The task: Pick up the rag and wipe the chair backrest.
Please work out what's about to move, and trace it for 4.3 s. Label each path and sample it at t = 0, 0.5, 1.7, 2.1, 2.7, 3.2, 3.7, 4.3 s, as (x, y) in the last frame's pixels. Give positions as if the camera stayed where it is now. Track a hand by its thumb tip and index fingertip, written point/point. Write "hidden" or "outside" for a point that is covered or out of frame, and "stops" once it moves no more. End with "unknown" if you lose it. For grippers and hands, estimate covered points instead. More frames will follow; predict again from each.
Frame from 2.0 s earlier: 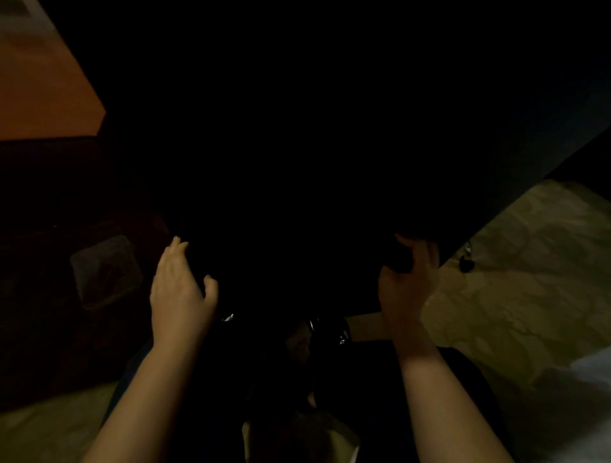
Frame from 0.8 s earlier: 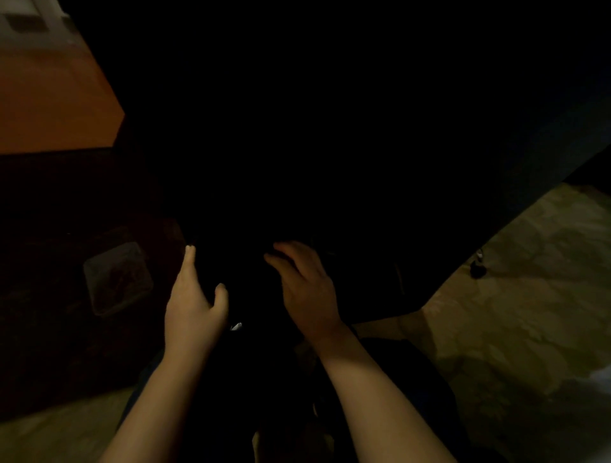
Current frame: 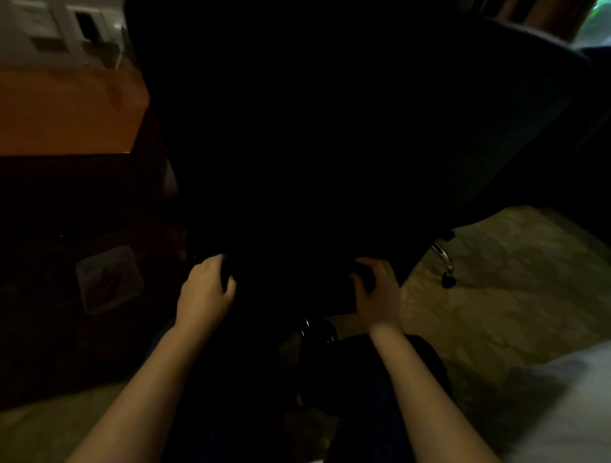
green rag: (364, 275) (388, 280) (343, 247) (330, 286) (331, 281) (319, 277) (314, 267) (294, 287)
black swivel office chair: (320, 158) (338, 202) (304, 177) (295, 185) (306, 209) (291, 242) (280, 248) (284, 247)
left hand: (232, 279)/(227, 255) (256, 277)/(265, 258) (254, 224)/(259, 212) (250, 271)/(248, 253) (251, 314)/(249, 287) (247, 323)/(244, 302) (221, 309)/(212, 295) (220, 299)/(197, 267)
right hand: (354, 276)/(356, 263) (382, 281)/(391, 254) (337, 241)/(339, 231) (327, 281)/(329, 267) (320, 283)/(328, 265) (310, 270)/(324, 262) (303, 259)/(320, 252) (284, 284)/(291, 280)

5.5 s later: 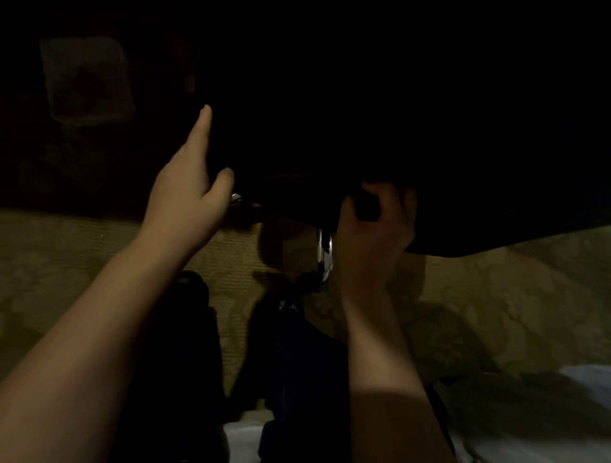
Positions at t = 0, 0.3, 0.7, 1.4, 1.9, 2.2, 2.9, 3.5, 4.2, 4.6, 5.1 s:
green rag: (365, 203) (317, 225) (346, 196) (393, 192) (322, 227) (332, 214) (413, 204) (300, 239) (418, 184) (324, 221) (276, 244)
black swivel office chair: (377, 119) (389, 113) (374, 113) (392, 110) (397, 103) (387, 109) (397, 114) (399, 114) (397, 103) (412, 109) (396, 113)
left hand: (233, 167)/(209, 100) (237, 168)/(209, 102) (226, 162)/(207, 101) (229, 159)/(222, 117) (220, 161)/(227, 128) (221, 158)/(232, 127) (233, 162)/(250, 150) (230, 164)/(251, 154) (232, 170)/(258, 160) (239, 174)/(266, 166) (231, 174)/(259, 164)
right hand: (346, 196)/(357, 190) (318, 219)/(323, 209) (335, 185)/(346, 179) (380, 171)/(393, 164) (315, 225)/(322, 216) (325, 209)/(332, 198) (394, 186)/(405, 182) (306, 235)/(306, 222) (405, 147)/(428, 139) (316, 219)/(320, 200) (289, 239)/(291, 235)

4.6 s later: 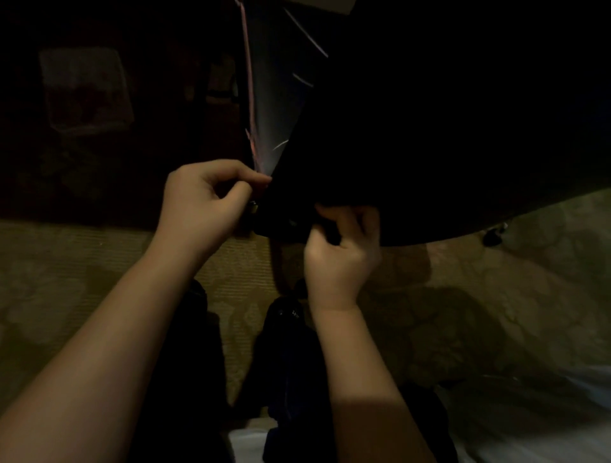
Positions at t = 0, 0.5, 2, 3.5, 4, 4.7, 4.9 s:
green rag: (327, 227) (278, 250) (264, 252) (284, 227) (439, 197) (354, 219) (331, 233)
black swivel office chair: (411, 119) (396, 123) (393, 127) (417, 126) (394, 119) (389, 123) (385, 130)
left hand: (244, 183)/(271, 174) (236, 182)/(264, 172) (264, 205)/(279, 197) (255, 182)/(264, 182) (265, 192)/(271, 164) (304, 207)/(306, 168) (309, 215)/(310, 178)
right hand: (319, 225)/(322, 207) (290, 245)/(292, 241) (267, 245)/(272, 251) (288, 231)/(284, 213) (429, 182)/(450, 157) (345, 221)/(346, 206) (331, 236)/(331, 221)

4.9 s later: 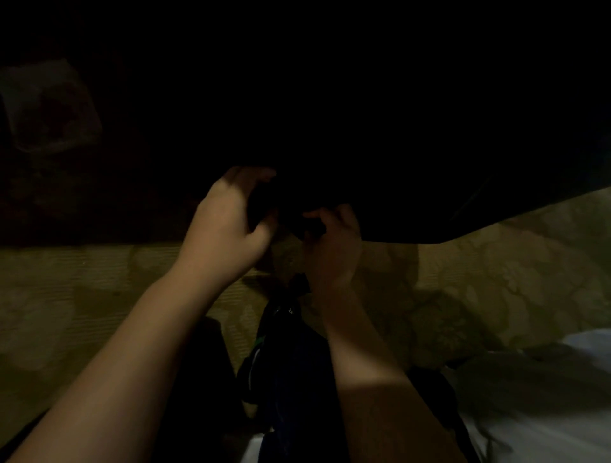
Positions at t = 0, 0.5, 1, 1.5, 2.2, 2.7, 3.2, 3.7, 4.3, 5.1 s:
green rag: (307, 227) (417, 203) (420, 198) (314, 236) (478, 207) (413, 222) (351, 245) (453, 227) (436, 239) (436, 237)
black swivel office chair: (344, 110) (357, 111) (351, 111) (352, 111) (353, 113) (358, 118) (355, 119) (352, 124) (366, 127) (362, 126)
left hand: (274, 211)/(271, 171) (277, 209)/(264, 161) (259, 195)/(253, 150) (275, 211)/(273, 163) (272, 211)/(264, 157) (266, 217)/(262, 157) (266, 214)/(262, 160) (269, 214)/(273, 173) (281, 223)/(278, 176) (294, 213)/(286, 177)
right hand: (308, 230)/(306, 214) (412, 190)/(425, 167) (410, 181)/(420, 161) (318, 238)/(317, 223) (465, 188)/(489, 166) (402, 217)/(404, 201) (354, 247)/(353, 236) (446, 219)/(461, 200) (420, 229)/(430, 219) (432, 232)/(438, 220)

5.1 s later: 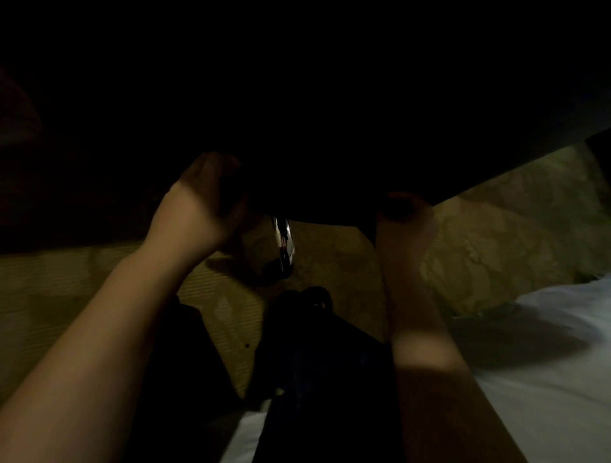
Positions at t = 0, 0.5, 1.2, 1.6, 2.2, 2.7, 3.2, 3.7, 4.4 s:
green rag: (390, 212) (477, 193) (377, 228) (444, 205) (461, 220) (365, 246) (424, 228) (433, 228) (360, 249)
black swivel office chair: (305, 105) (326, 112) (348, 118) (351, 123) (337, 121) (341, 125) (346, 126) (346, 121) (335, 122)
left hand: (246, 197)/(235, 161) (303, 213)/(305, 182) (291, 220)/(298, 184) (280, 220)/(286, 186) (238, 205)/(234, 175) (270, 216)/(273, 189) (270, 212)/(277, 184) (279, 218)/(279, 188) (283, 216)/(286, 190)
right hand: (385, 208)/(390, 196) (463, 172)/(487, 167) (381, 223)/(391, 213) (426, 194)/(442, 187) (442, 203)/(461, 201) (363, 244)/(378, 237) (415, 219)/(430, 212) (432, 223)/(451, 214) (365, 247)/(374, 236)

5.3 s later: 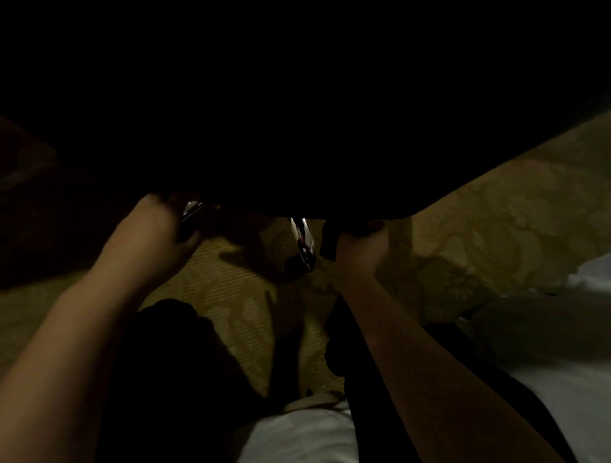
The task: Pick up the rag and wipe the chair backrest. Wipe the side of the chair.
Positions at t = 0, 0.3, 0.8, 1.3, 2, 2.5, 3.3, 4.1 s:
green rag: (339, 236) (281, 231) (348, 224) (372, 210) (277, 231) (369, 165) hidden hidden
black swivel office chair: (305, 100) (302, 107) (298, 103) (281, 114) (272, 115) (295, 6) hidden hidden
left hand: (198, 227)/(190, 199) (209, 232)/(207, 203) (198, 228)/(196, 209) (196, 231)/(189, 221) (182, 226)/(186, 201) (154, 201)/(152, 157) unknown
right hand: (354, 228)/(361, 219) (286, 220)/(302, 218) (349, 216)/(369, 207) (367, 202)/(385, 193) (282, 231)/(294, 219) (352, 159)/(372, 147) unknown

